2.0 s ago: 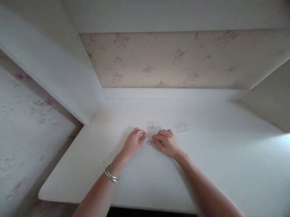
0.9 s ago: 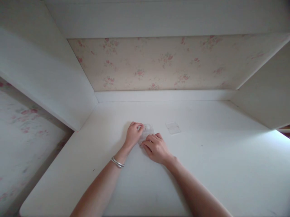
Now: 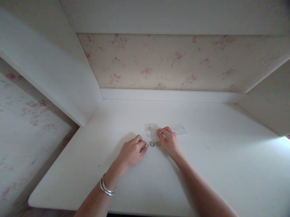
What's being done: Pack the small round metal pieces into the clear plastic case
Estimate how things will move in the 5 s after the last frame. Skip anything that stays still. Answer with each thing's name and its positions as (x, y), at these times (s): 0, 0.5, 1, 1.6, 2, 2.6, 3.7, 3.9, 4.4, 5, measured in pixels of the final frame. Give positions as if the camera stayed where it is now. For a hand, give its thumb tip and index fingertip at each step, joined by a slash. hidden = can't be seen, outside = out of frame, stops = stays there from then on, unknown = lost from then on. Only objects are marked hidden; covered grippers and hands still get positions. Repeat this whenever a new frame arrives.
left hand: (146, 147)/(147, 147) (144, 147)/(146, 148) (145, 146)/(145, 148) (142, 144)/(143, 145) (144, 132)/(144, 132) (146, 126)/(146, 126) (149, 147)/(151, 145) (149, 147)/(152, 144) (151, 147)/(154, 144) (153, 147)/(155, 146)
right hand: (158, 132)/(156, 132) (153, 128)/(151, 128) (157, 129)/(156, 130) (151, 145)/(149, 147) (149, 146)/(149, 149) (149, 147)/(148, 148) (152, 128)/(151, 128) (157, 128)/(156, 129) (164, 135)/(161, 134) (162, 137)/(157, 134)

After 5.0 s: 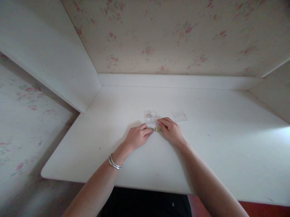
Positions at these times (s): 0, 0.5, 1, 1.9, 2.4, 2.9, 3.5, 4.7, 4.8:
left hand: (152, 133)/(154, 133) (152, 119)/(153, 117) (150, 117)/(152, 116) (147, 124)/(151, 121) (148, 127)/(150, 126) (151, 133)/(153, 134) (151, 133)/(152, 135) (156, 114)/(157, 115) (156, 114)/(156, 116)
right hand: (161, 123)/(157, 121) (160, 125)/(156, 124) (158, 128)/(156, 126) (157, 126)/(154, 126) (159, 117)/(156, 116) (162, 119)/(159, 118) (162, 123)/(159, 123) (154, 132)/(152, 134) (156, 130)/(154, 131)

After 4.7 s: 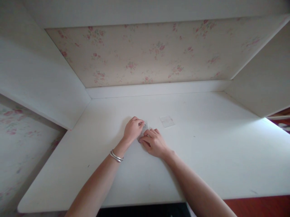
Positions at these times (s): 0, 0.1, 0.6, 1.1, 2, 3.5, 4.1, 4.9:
blue-gray metal ring: (140, 140) (140, 140) (140, 140) (140, 141) (143, 126) stops
left hand: (144, 122)/(145, 123) (144, 123)/(145, 124) (140, 136)/(142, 138) (139, 143)/(141, 144) (138, 129)/(140, 130) (145, 141)/(148, 139) (144, 141)/(146, 140) (137, 133)/(139, 131)
right hand: (143, 141)/(141, 143) (144, 138)/(142, 139) (149, 127)/(146, 126) (148, 124)/(146, 124) (141, 144)/(141, 146) (146, 124)/(145, 125) (150, 127)/(149, 127) (147, 140)/(145, 142)

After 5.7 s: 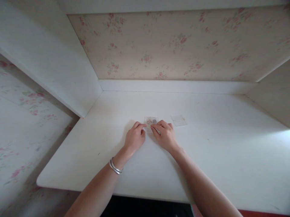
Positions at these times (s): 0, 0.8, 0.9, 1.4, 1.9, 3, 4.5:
gold metal ring: hidden hidden hidden (154, 135) hidden (149, 127) (149, 127)
left hand: (142, 130)/(147, 126) (155, 137)/(156, 137) (155, 137)/(156, 138) (151, 130)/(152, 130) (148, 128)/(150, 128) (150, 134)/(153, 132) (151, 131)/(151, 131)
right hand: (153, 128)/(151, 127) (163, 128)/(161, 128) (163, 128)/(160, 128) (158, 135)/(156, 135) (156, 137)/(154, 140) (163, 124)/(160, 123) (163, 133)/(161, 135)

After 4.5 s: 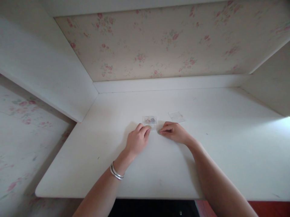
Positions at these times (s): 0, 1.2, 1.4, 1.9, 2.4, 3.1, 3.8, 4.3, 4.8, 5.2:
clear plastic compartment case: (150, 122) (150, 122) (150, 122) (150, 122) (150, 122) (151, 124) (153, 127) stops
clear plastic lid: (177, 117) (177, 117) (177, 117) (177, 117) (177, 117) (174, 118) (160, 120) (160, 122) (154, 124) (153, 125)
green metal ring: (159, 132) hidden hidden (159, 136) (157, 135) (155, 127) hidden hidden hidden hidden
left hand: (149, 130)/(150, 131) (160, 137)/(159, 137) (159, 137)/(159, 138) (154, 127)/(155, 128) (149, 125)/(150, 122) (147, 127)/(148, 120) (149, 128)/(149, 122) (159, 135)/(152, 118) (155, 133)/(151, 120) (154, 134)/(151, 121)
right hand: (162, 132)/(160, 134) (163, 122)/(160, 123) (163, 122)/(161, 123) (163, 132)/(161, 133) (160, 135)/(159, 139) (169, 119)/(171, 115) (163, 124)/(161, 118) (168, 117)/(164, 119) (162, 125)/(159, 119) (162, 127)/(157, 121)

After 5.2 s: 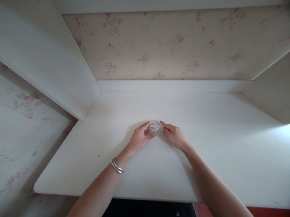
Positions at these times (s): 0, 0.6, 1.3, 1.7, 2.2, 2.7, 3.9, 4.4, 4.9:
clear plastic compartment case: (155, 129) (155, 129) (155, 129) (155, 129) (155, 130) (154, 131) (156, 129) (207, 116) (223, 120)
clear plastic lid: (155, 126) (155, 127) (155, 127) (155, 127) (154, 128) (154, 129) (155, 127) (207, 114) (223, 118)
right hand: (164, 128)/(159, 122) (160, 129)/(158, 123) (160, 129)/(157, 123) (160, 129)/(157, 123) (160, 130)/(156, 125) (160, 130)/(156, 125) (162, 125)/(161, 120) (211, 113)/(211, 112) (233, 117)/(228, 119)

